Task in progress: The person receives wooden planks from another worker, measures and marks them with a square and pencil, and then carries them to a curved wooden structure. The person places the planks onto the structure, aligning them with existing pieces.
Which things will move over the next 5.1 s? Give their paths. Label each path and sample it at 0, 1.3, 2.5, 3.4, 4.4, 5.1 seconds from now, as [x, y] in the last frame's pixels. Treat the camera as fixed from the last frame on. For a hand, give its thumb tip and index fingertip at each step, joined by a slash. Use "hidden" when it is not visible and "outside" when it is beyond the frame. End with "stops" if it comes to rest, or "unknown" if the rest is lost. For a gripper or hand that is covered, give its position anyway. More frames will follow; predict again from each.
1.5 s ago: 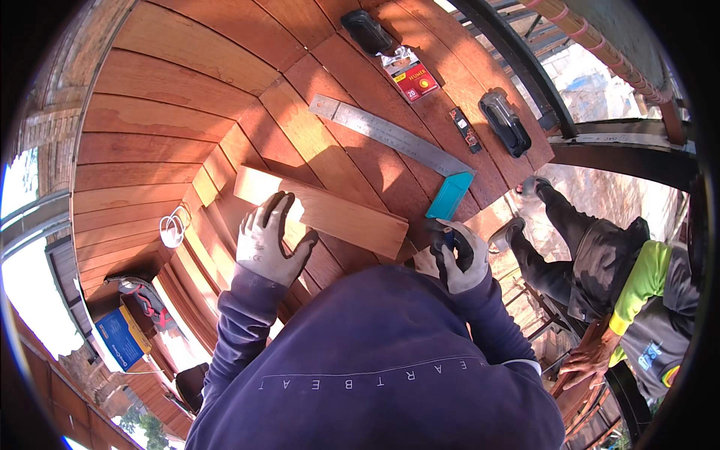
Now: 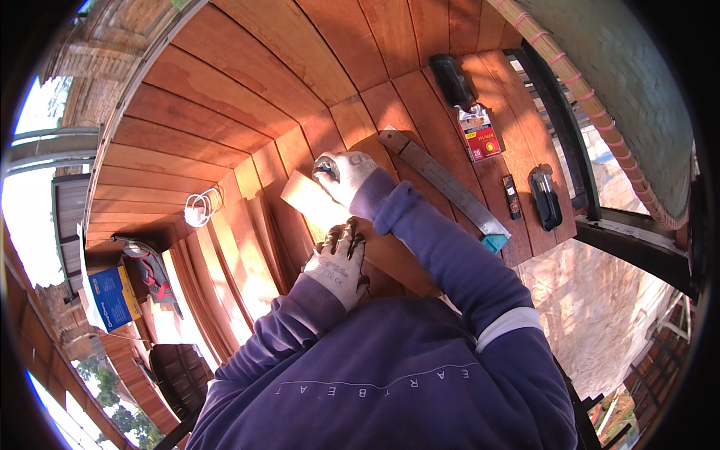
light wooden plank with pencil mark: [358, 233] [357, 225] [412, 163] stops
blue pencil: [325, 171] [416, 241] [392, 301] [402, 224] stops
left hand: [364, 277]/[357, 236] [358, 250]/[348, 219] [359, 321]/[336, 312] [418, 359]/[416, 359] [485, 339]/[487, 336] [477, 339]/[478, 338]
right hand: [320, 172]/[322, 167] [405, 286]/[408, 240] [411, 317]/[394, 302] [411, 242]/[402, 210] [395, 279]/[370, 272] [398, 282]/[374, 275]

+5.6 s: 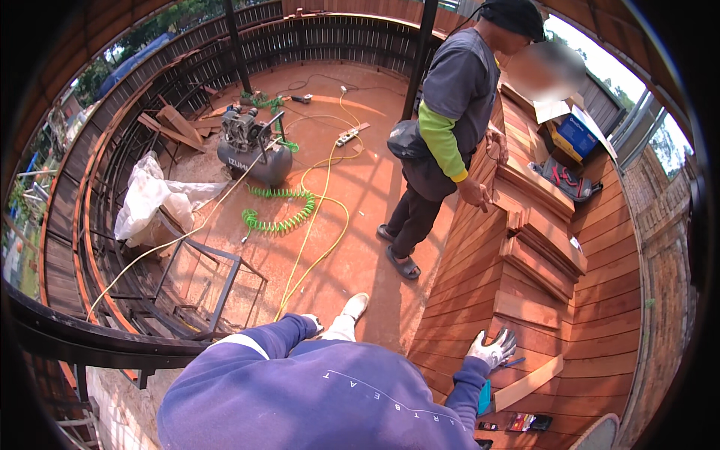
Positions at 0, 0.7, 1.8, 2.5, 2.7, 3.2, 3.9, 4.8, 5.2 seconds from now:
left hand: [323, 331]/[318, 332] [309, 330]/[307, 329] [364, 297]/[355, 295] [361, 295]/[352, 296] [347, 300]/[339, 301] [302, 289]/[298, 294] [290, 237]/[285, 241] [365, 134]/[359, 141] [444, 127]/[440, 137]
right hand: [485, 335]/[509, 329] [471, 335]/[484, 329] [472, 353]/[484, 351] [473, 351]/[486, 351] [475, 352]/[486, 351] [409, 280]/[415, 273] [379, 273]/[382, 281] [376, 201]/[371, 207] [424, 196]/[425, 201]

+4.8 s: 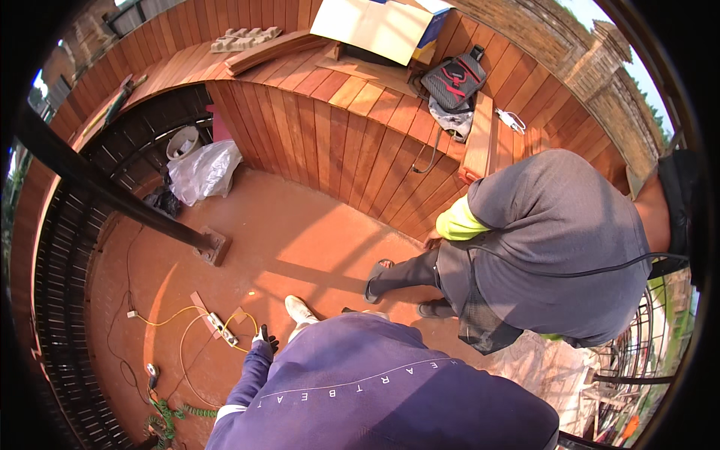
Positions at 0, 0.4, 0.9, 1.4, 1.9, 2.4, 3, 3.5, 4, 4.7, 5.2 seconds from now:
bundle of wooden planks: [479, 137] [479, 137] [479, 137] [479, 137] [476, 136] [472, 129] [472, 143] [500, 155] [482, 144] [484, 148] [494, 143]
left hand: [261, 326]/[263, 331] [287, 206]/[294, 215] [434, 163]/[434, 174] [436, 156]/[437, 170] [449, 156]/[449, 172] [462, 158]/[460, 176] [467, 179]/[466, 194] [494, 197]/[497, 207] [462, 156]/[479, 180] [458, 156]/[483, 183] [474, 161]/[486, 180]
right hand: [410, 320]/[411, 323] [427, 266]/[423, 264] [499, 201]/[492, 204] [480, 200]/[482, 211] [495, 201]/[493, 201] [477, 188]/[479, 203] [481, 185]/[479, 179] [499, 203]/[516, 189] [471, 192]/[504, 178] [463, 172]/[493, 164] [476, 175]/[504, 161]

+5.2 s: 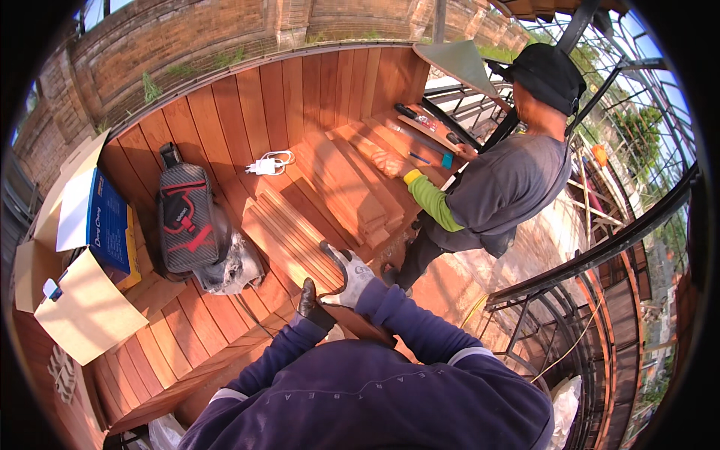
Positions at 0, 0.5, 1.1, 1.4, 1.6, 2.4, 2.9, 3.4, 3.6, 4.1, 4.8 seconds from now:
bundle of wooden planks: [302, 245] [258, 162] [277, 188] [276, 184] [285, 184] [203, 361] outside outside outside outside outside
left hand: [305, 280]/[330, 270] [287, 239]/[275, 204] [287, 239]/[264, 187] [291, 241]/[266, 196] [305, 233]/[258, 179] [289, 449]/[189, 434] outside outside outside outside outside
right hand: [324, 299]/[329, 243] [293, 267]/[307, 179] [301, 267]/[289, 170] [287, 269]/[278, 197] [294, 257]/[294, 212] [289, 380]/[238, 346] outside outside outside outside outside

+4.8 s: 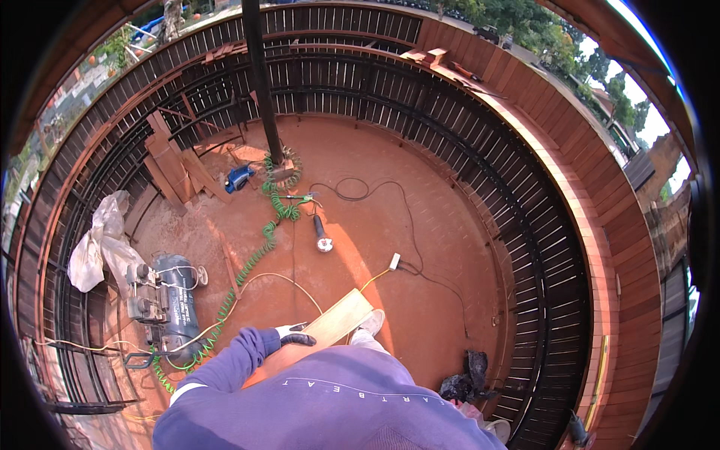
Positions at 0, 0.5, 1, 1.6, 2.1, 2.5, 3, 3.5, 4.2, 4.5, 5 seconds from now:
bundle of wooden planks: [309, 339] [353, 246] [350, 173] [342, 114] [361, 75] [370, 54] [380, 35] [417, 49] [430, 69] [429, 73] [429, 75]
single reddish wooden plank: hidden hidden hidden [416, 55] [416, 55] [423, 57] [419, 54] [446, 54] [444, 86] [450, 69] [446, 64]
left hand: [315, 341]/[320, 329] [364, 243]/[360, 237] [351, 173]/[358, 168] [342, 113]/[341, 118] [360, 72]/[359, 76] [366, 51]/[368, 55] [377, 29]/[381, 36] [419, 40]/[422, 44] [434, 59]/[437, 69] [432, 64]/[436, 71] [431, 64]/[431, 71]
right hand: [398, 380]/[398, 381] [449, 224]/[449, 224] [420, 202]/[420, 207] [407, 169]/[409, 175] [409, 74]/[414, 75] [412, 58]/[424, 57] [416, 55]/[426, 56] [443, 57]/[455, 61] [436, 92]/[448, 99] [442, 79]/[455, 83] [440, 75]/[453, 79]

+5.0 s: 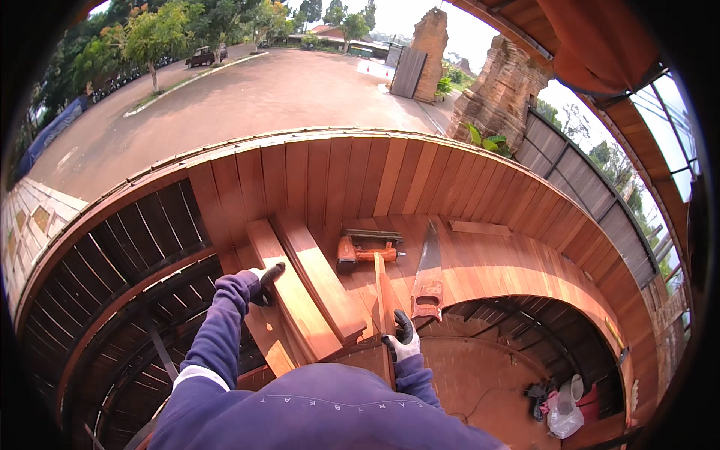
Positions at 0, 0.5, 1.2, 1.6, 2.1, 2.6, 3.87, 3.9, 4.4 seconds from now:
single reddish wooden plank: [385, 315] [386, 315] [393, 310] [389, 289] stops
left hand: [275, 266]/[277, 269] [276, 287]/[273, 284] [277, 296]/[257, 288] [277, 294]/[263, 288] [282, 285]/[276, 277] [270, 265]/[274, 266] [269, 293]/[277, 284] [274, 300]/[279, 290] [279, 313]/[282, 298]
right hand: [382, 336]/[396, 313] [385, 320]/[398, 300] [384, 312]/[402, 295] [361, 302]/[360, 290] [328, 290]/[324, 278] [312, 267]/[310, 261] [333, 285]/[323, 277] [337, 293]/[326, 283] [361, 306]/[345, 299]

